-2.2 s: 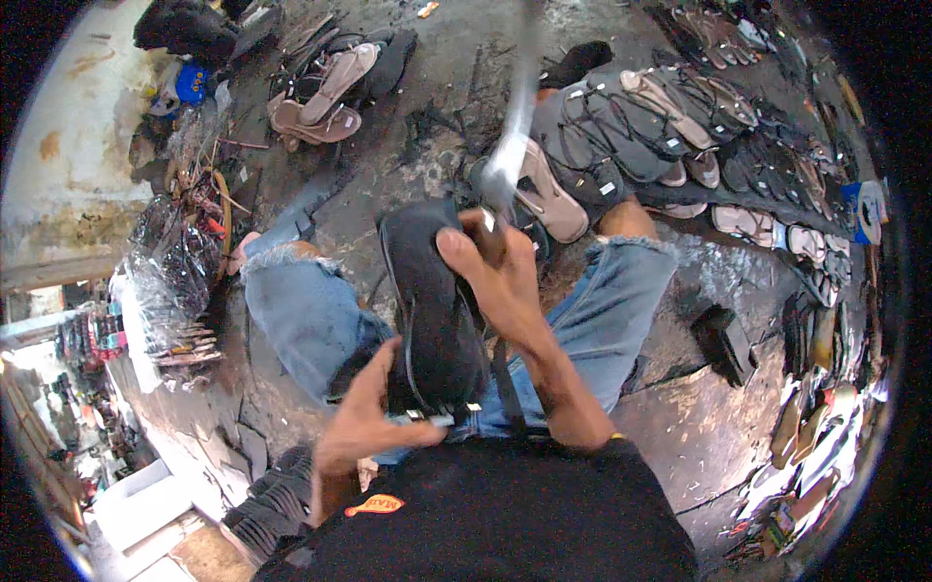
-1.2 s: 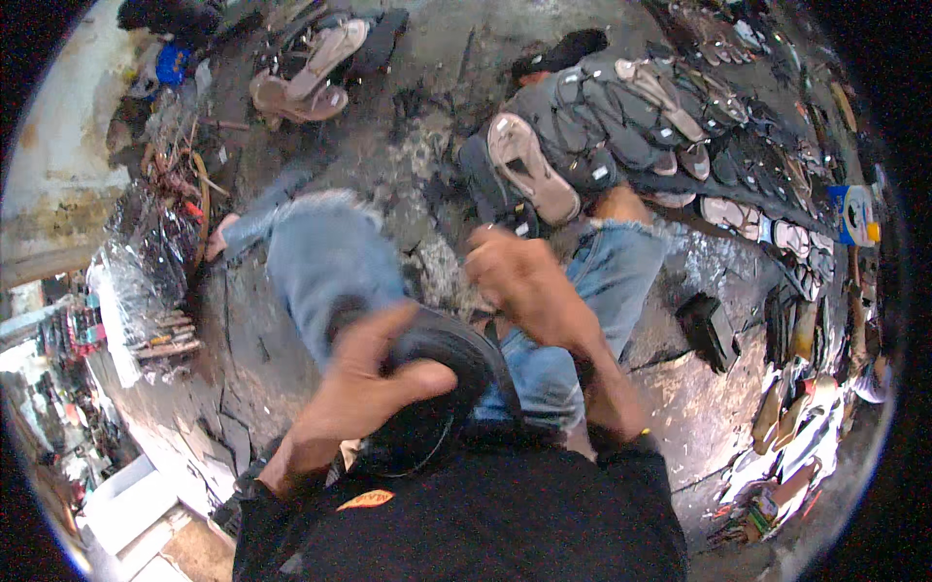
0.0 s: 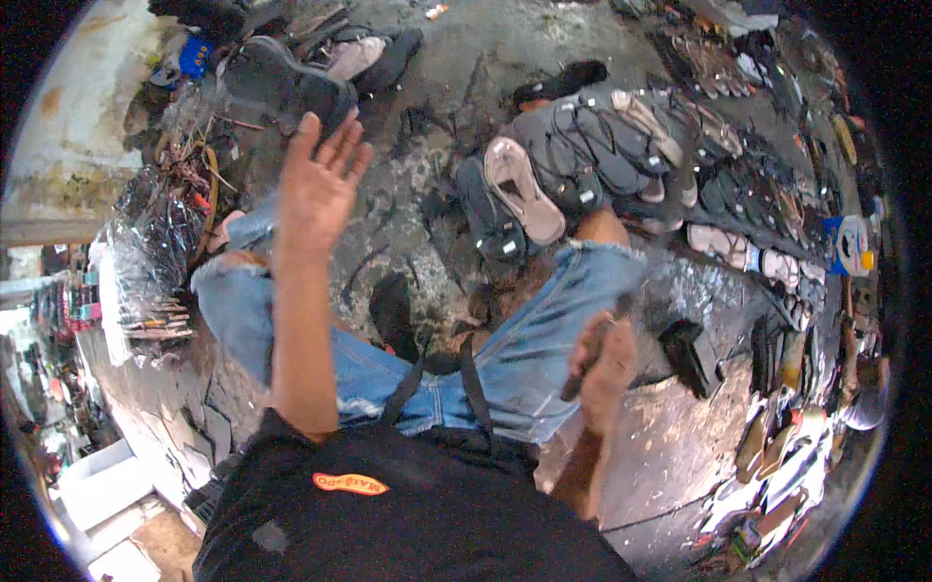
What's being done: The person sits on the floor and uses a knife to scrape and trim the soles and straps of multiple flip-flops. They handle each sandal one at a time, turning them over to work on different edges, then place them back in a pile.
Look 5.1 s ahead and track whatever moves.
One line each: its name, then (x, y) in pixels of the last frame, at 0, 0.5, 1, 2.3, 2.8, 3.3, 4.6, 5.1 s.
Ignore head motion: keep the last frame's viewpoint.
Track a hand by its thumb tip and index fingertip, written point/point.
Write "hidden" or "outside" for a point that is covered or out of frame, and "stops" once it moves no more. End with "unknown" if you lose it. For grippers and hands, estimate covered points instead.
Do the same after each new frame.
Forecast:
long knife: (629, 298) (559, 271) (462, 268) (458, 107) (526, 210) (435, 298) (481, 329) (413, 259)
black flip-flop: (284, 84) (316, 54) stops
black flip-flop: (488, 211) (453, 167) (410, 159) (357, 225) (359, 363) (377, 360) (365, 243) (372, 260)
pink flip-flop with bow: (523, 191) (511, 166) (459, 153) (479, 207) stops
black rubber sheet with attached sandals: (623, 143) (613, 148) (566, 139) (591, 145) stops
left hand: (340, 155)/(350, 145) (492, 200)/(438, 195) (420, 179)/(415, 189) (365, 324)/(332, 286) (352, 254)/(377, 253) (388, 290)/(396, 272) (376, 250)/(391, 238) (403, 322)/(396, 290)
right hand: (616, 319)/(586, 324) (551, 300)/(545, 296) (460, 288)/(470, 292) (406, 163)/(393, 180) (495, 327)/(495, 305) (498, 363)/(517, 358) (512, 399)/(518, 390) (461, 299)/(467, 308)

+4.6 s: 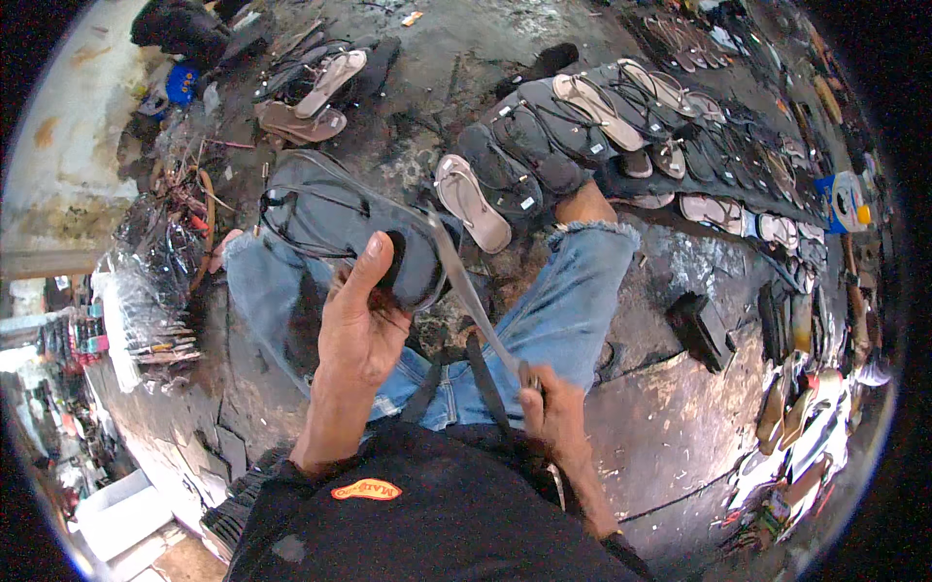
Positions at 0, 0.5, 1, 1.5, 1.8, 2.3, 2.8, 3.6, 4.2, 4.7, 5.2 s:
long knife: (481, 317) (405, 253) (397, 252) (393, 262) (416, 235) (466, 180) (435, 345) (574, 241) (432, 279) (740, 252) (551, 178)
black flip-flop: (349, 230) (358, 272) (363, 280) (368, 280) (385, 303) (386, 338) (394, 387) (343, 227) (362, 274) (246, 111) (275, 91)
pink flip-flop with bow: (472, 204) (472, 204) (472, 204) (472, 204) (472, 204) (472, 204) (472, 204) (472, 204) (472, 204) (472, 204) (420, 172)
black rubber sheet with attached sandals: (575, 124) (575, 124) (575, 124) (575, 124) (575, 124) (575, 124) (575, 124) (575, 124) (575, 124) (575, 124) (544, 125)
left hand: (365, 244)/(379, 231) (400, 314)/(392, 285) (358, 294)/(372, 297) (348, 284)/(366, 288) (383, 319)/(380, 315) (348, 253)/(361, 239) (373, 318)/(382, 303) (344, 245)/(352, 226) (408, 325)/(402, 299) (309, 158)/(337, 139) (449, 190)/(423, 209)
right hand: (519, 383)/(525, 375) (455, 287)/(463, 297) (441, 297)/(453, 302) (441, 322)/(453, 320) (447, 188)/(452, 207) (474, 282)/(458, 270) (494, 396)/(506, 390) (558, 284)/(543, 275) (501, 348)/(516, 338) (694, 278)/(667, 280) (525, 281)/(523, 286)

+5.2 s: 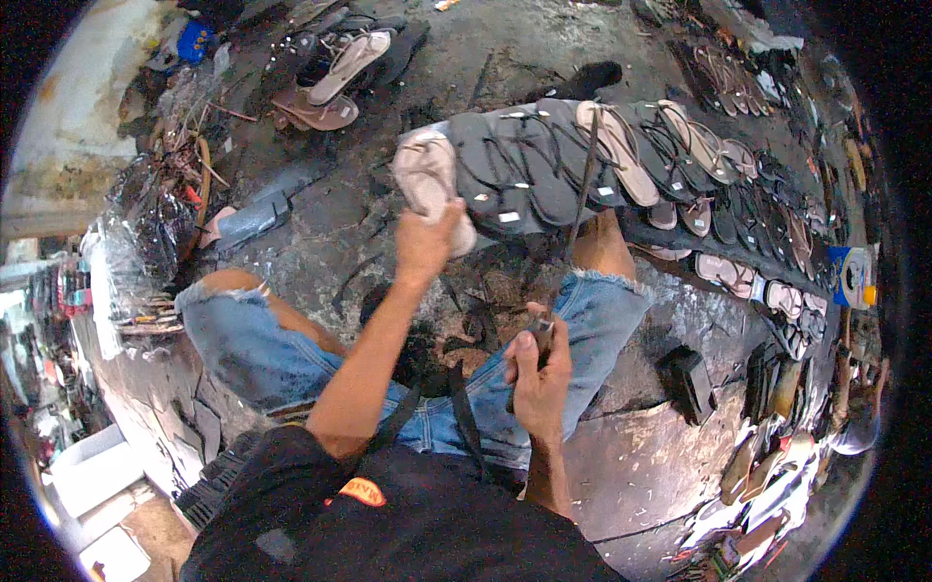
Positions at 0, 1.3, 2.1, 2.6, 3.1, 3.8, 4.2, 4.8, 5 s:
long knife: (577, 226) (428, 178) (546, 149) (451, 407) (499, 265) (467, 396) (436, 400) (356, 277) (338, 267)
pink flip-flop with bow: (433, 186) (408, 191) (406, 296) (361, 475) (391, 408) (350, 479) (355, 443) (342, 375) (349, 379)
left hand: (461, 206)/(429, 219) (417, 201)/(429, 211) (411, 339)/(387, 287) (340, 342)/(365, 330) (406, 347)/(404, 292) (340, 342)/(362, 321) (338, 341)/(361, 329) (355, 326)/(369, 314) (359, 328)/(369, 314)
right hand: (527, 334)/(523, 335) (441, 240)/(452, 224) (451, 223)/(451, 223) (485, 480)/(491, 471) (447, 343)/(464, 317) (508, 422)/(496, 412) (472, 468)/(482, 456) (430, 343)/(456, 336) (430, 323)/(442, 315)

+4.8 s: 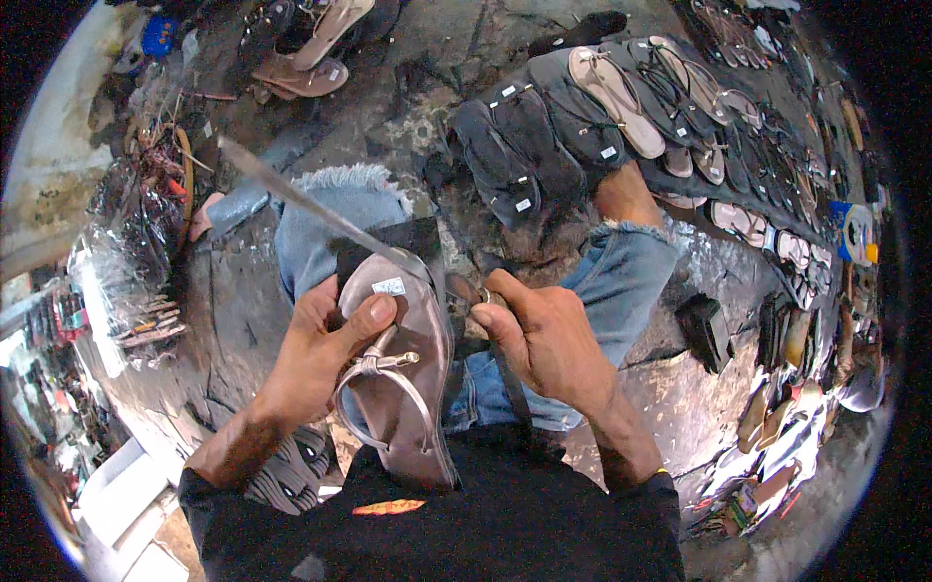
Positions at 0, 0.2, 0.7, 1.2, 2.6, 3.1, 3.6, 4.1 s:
long knife: (379, 247) (359, 238) (411, 241) (523, 161) (545, 305) (524, 286) (495, 350) (551, 262)
pink flip-flop with bow: (396, 367) (401, 369) (421, 388) (496, 394) (432, 238) (445, 309) (408, 292) (373, 301)
left hand: (391, 304)/(400, 287) (396, 306)/(400, 286) (437, 313)/(430, 277) (496, 368)/(492, 348) (442, 243)/(448, 211) (476, 362)/(476, 338) (428, 307)/(433, 295) (372, 341)/(393, 336)
right hand: (473, 311)/(495, 300) (473, 290)/(479, 279) (475, 215)/(472, 223) (530, 328)/(540, 299) (578, 374)/(582, 367) (561, 321)/(558, 298) (537, 426)/(541, 411) (542, 319)/(526, 308)

